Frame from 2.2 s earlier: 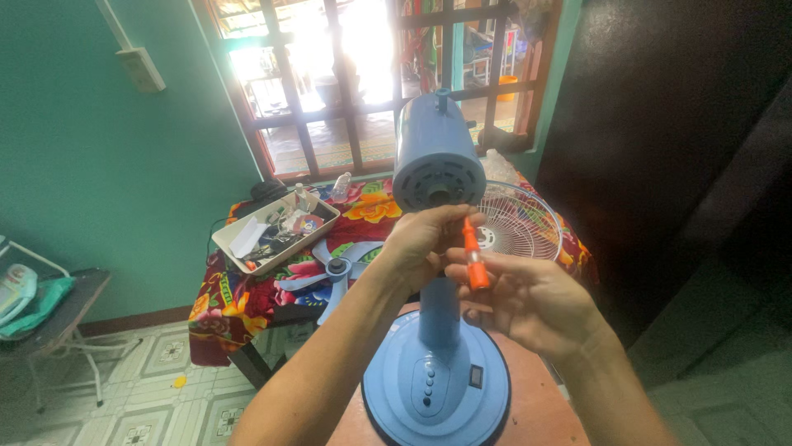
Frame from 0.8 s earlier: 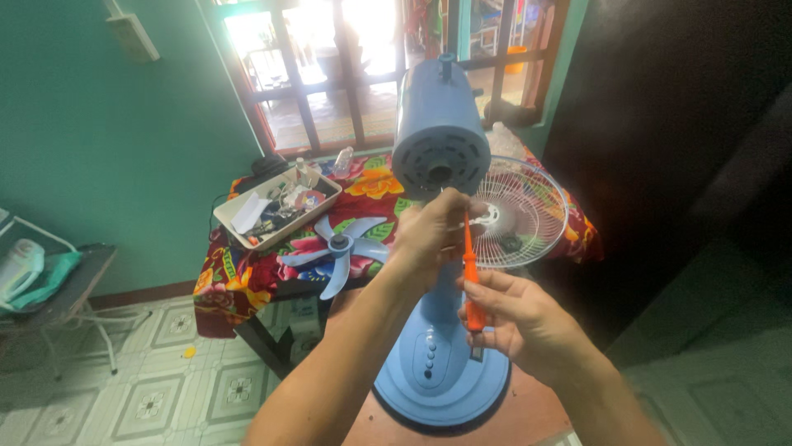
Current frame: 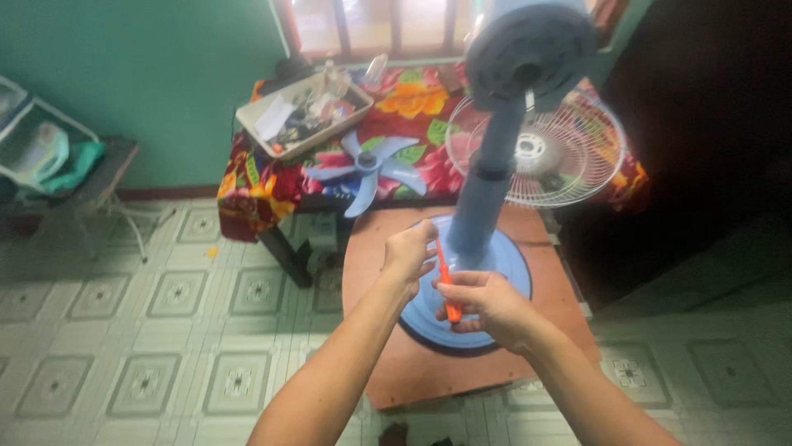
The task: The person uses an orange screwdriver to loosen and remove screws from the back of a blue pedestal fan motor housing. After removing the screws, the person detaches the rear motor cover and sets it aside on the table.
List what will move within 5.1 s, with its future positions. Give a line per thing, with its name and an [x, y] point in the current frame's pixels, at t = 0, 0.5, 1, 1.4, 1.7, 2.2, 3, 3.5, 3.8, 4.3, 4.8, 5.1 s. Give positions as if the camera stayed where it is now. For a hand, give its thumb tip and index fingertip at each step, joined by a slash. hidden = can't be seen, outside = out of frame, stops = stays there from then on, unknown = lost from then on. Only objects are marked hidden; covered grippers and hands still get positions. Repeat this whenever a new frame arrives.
orange screwdriver: [447, 282] [410, 328] [416, 340] [416, 329] [431, 297] [498, 214] [494, 179] [501, 192] [502, 187] [503, 184] [503, 166] [504, 165]
left hand: [431, 229]/[435, 230] [383, 318]/[378, 316] [378, 341]/[378, 337] [384, 344]/[377, 331] [412, 283]/[395, 269] [500, 171]/[508, 165] [500, 112]/[513, 96] [503, 126]/[518, 123] [502, 123]/[518, 125] [507, 122]/[517, 124] [503, 110]/[512, 117] [503, 112]/[513, 119]
right hand: [444, 285]/[434, 287] [408, 351]/[409, 349] [414, 361]/[420, 351] [413, 349]/[418, 341] [423, 306]/[423, 303] [485, 228]/[476, 216] [502, 171]/[480, 179] [509, 187]/[480, 184] [515, 173]/[487, 179] [514, 172]/[488, 178] [517, 167]/[483, 169] [519, 165]/[494, 171]

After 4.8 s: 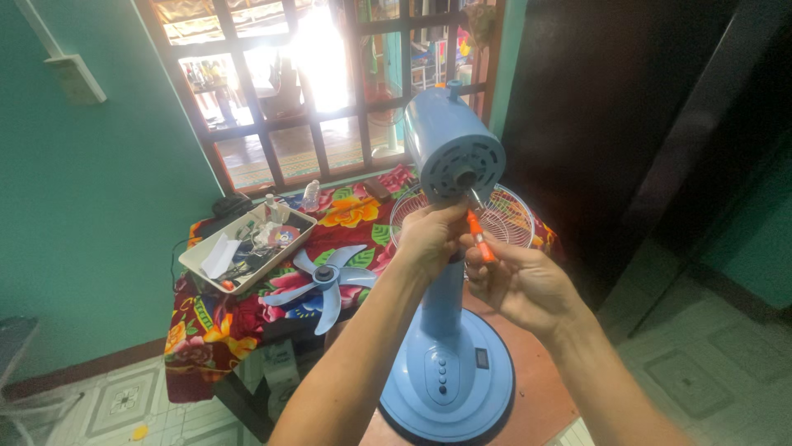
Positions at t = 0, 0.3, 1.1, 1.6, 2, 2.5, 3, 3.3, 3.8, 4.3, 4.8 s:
right hand: [489, 234]/[466, 241] [489, 232]/[471, 241] [478, 238]/[468, 252] [492, 232]/[476, 244] [480, 240]/[477, 243] [505, 237]/[480, 249] [489, 239]/[477, 252] [487, 243]/[473, 249] [487, 236]/[472, 240] [500, 237]/[469, 240] [486, 224]/[475, 233]

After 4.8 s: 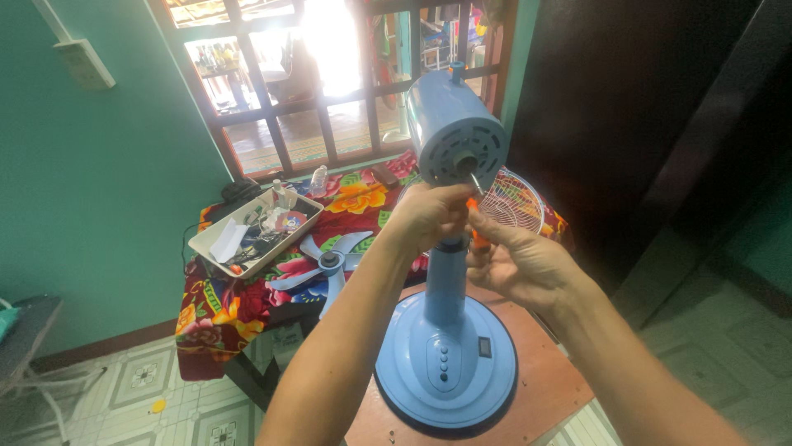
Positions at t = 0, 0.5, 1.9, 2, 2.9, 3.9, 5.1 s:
orange screwdriver: [475, 221] [476, 225] [473, 235] [476, 232] [478, 232] [486, 234] [486, 234]
left hand: [470, 190]/[471, 194] [470, 188]/[477, 198] [468, 191]/[477, 191] [467, 191]/[476, 191] [465, 191]/[468, 192] [465, 190]/[464, 178] [466, 193]/[465, 183]
right hand: [477, 211]/[468, 221] [485, 217]/[471, 223] [489, 229]/[469, 229] [485, 228]/[470, 227] [489, 218]/[466, 228] [481, 213]/[464, 213] [482, 205]/[468, 210]

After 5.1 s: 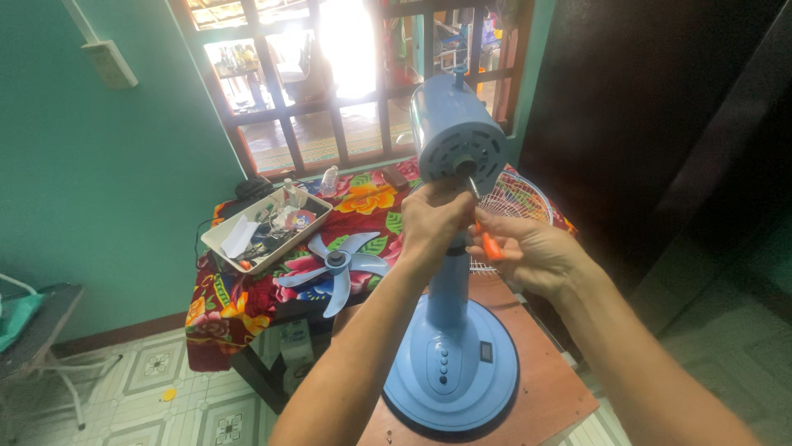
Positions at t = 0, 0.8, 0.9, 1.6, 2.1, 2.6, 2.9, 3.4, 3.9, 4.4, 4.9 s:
left hand: [467, 197]/[468, 187] [468, 195]/[470, 187] [469, 195]/[471, 189] [468, 197]/[474, 190] [466, 187]/[458, 182] [472, 190]/[463, 184] [473, 188]/[457, 182] [466, 191]/[463, 185] [465, 188]/[452, 178] stops
right hand: [483, 209]/[469, 213] [486, 215]/[467, 215] [485, 214]/[467, 217] [489, 226]/[470, 231] [487, 239]/[468, 239] [486, 235]/[463, 235] [492, 229]/[465, 229] [475, 215]/[457, 234] [477, 226]/[462, 233] [476, 227]/[455, 231] [482, 236]/[460, 233]

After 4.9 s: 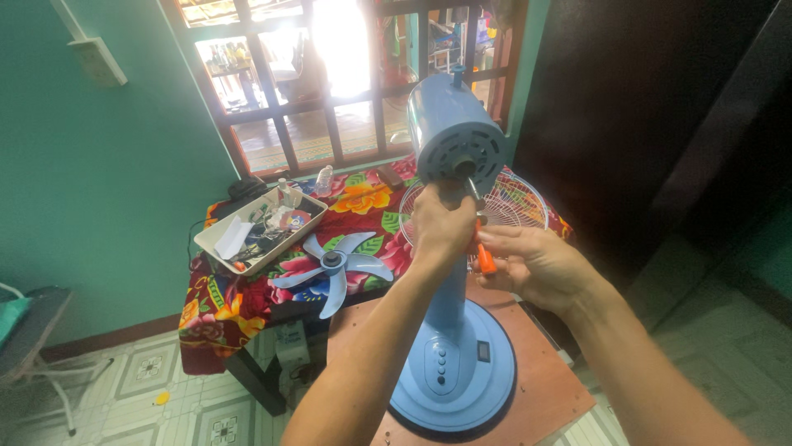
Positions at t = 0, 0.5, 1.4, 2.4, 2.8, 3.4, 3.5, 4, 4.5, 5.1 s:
orange screwdriver: [483, 247] [488, 246] [397, 292] [396, 398] [401, 381] [452, 244] [466, 238] [462, 207] [467, 208] [455, 198]
left hand: [467, 192]/[458, 182] [465, 179]/[463, 183] [348, 263]/[341, 270] [372, 437]/[369, 435] [373, 424]/[370, 410] [433, 221]/[401, 188] [445, 210]/[397, 158] [448, 180]/[422, 130] [449, 192]/[423, 129] [451, 191]/[453, 122]
right hand: [488, 236]/[465, 233] [491, 236]/[475, 237] [397, 299]/[392, 291] [402, 411]/[402, 400] [406, 395]/[406, 384] [453, 271]/[454, 250] [466, 249]/[464, 227] [464, 224]/[463, 203] [473, 201]/[462, 205] [458, 204]/[444, 216]

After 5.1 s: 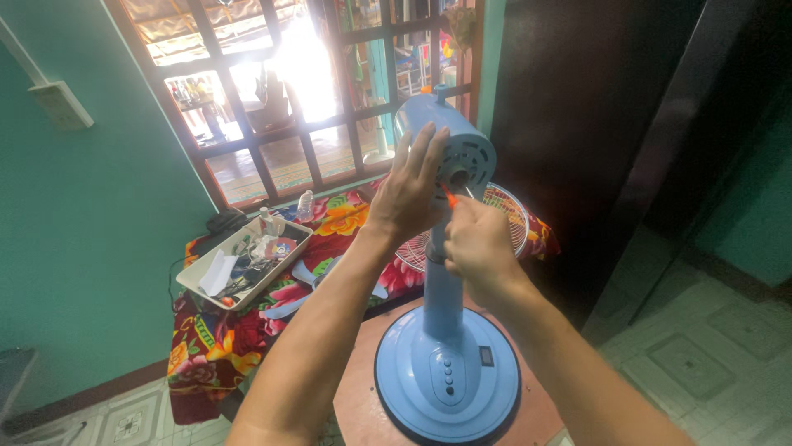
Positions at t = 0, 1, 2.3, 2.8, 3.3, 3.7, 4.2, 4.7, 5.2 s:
orange screwdriver: [452, 201] [451, 203] [462, 205] [456, 205] [456, 202] [462, 197] [462, 200] [461, 207] [459, 221]
left hand: [443, 197]/[441, 132] [434, 192]/[439, 130] [443, 192]/[439, 126] [444, 190]/[441, 127] [440, 199]/[437, 130] [439, 195]/[441, 126] [430, 195]/[411, 128] [448, 178]/[453, 193] [444, 182]/[457, 194]
right hand: [455, 206]/[443, 218] [446, 209]/[452, 195] [479, 198]/[455, 213] [450, 211]/[453, 210] [444, 208]/[457, 191] [460, 208]/[478, 219] [475, 231]/[464, 207] [462, 252]/[459, 219] [483, 228]/[453, 232]

